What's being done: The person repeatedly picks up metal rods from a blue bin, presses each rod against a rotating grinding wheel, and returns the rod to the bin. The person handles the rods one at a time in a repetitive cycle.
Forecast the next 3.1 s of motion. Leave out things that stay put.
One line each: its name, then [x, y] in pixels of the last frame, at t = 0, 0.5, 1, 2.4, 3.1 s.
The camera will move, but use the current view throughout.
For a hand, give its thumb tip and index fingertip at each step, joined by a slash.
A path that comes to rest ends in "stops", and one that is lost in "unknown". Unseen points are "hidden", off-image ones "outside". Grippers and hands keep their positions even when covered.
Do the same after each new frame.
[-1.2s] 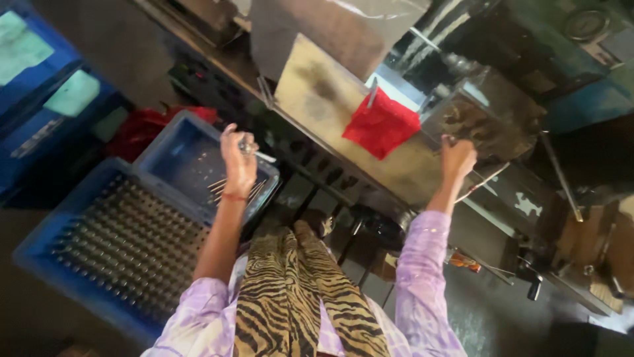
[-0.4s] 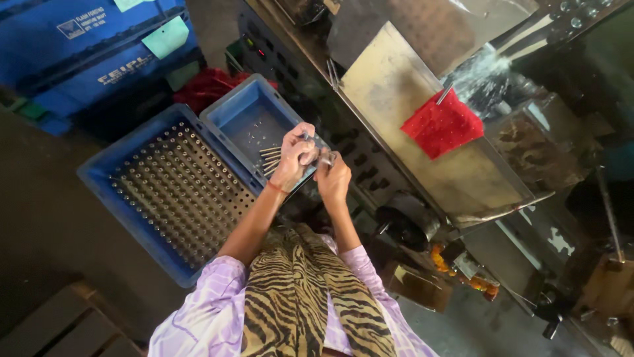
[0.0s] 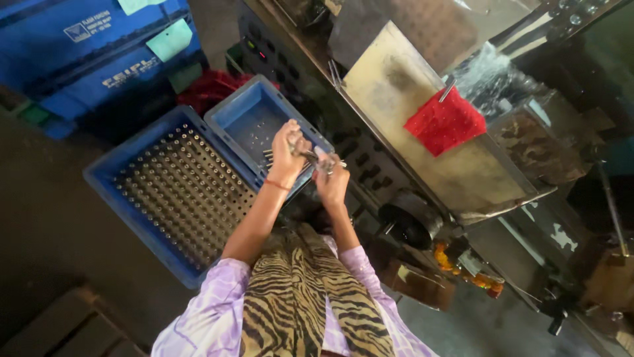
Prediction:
metal rod with round head: [302, 151] [307, 152] [324, 140] [287, 147] [366, 151]
thin steel rod: [328, 164] [334, 164] [390, 163] [498, 151] [498, 151]
left hand: [297, 126]/[292, 127] [300, 143]/[312, 137] [306, 108]/[308, 101] [303, 130]/[293, 147] [294, 180]/[294, 176]
right hand: [324, 155]/[320, 156] [338, 154]/[338, 167] [404, 159]/[400, 161] [327, 147]/[312, 141] [374, 158]/[375, 157]

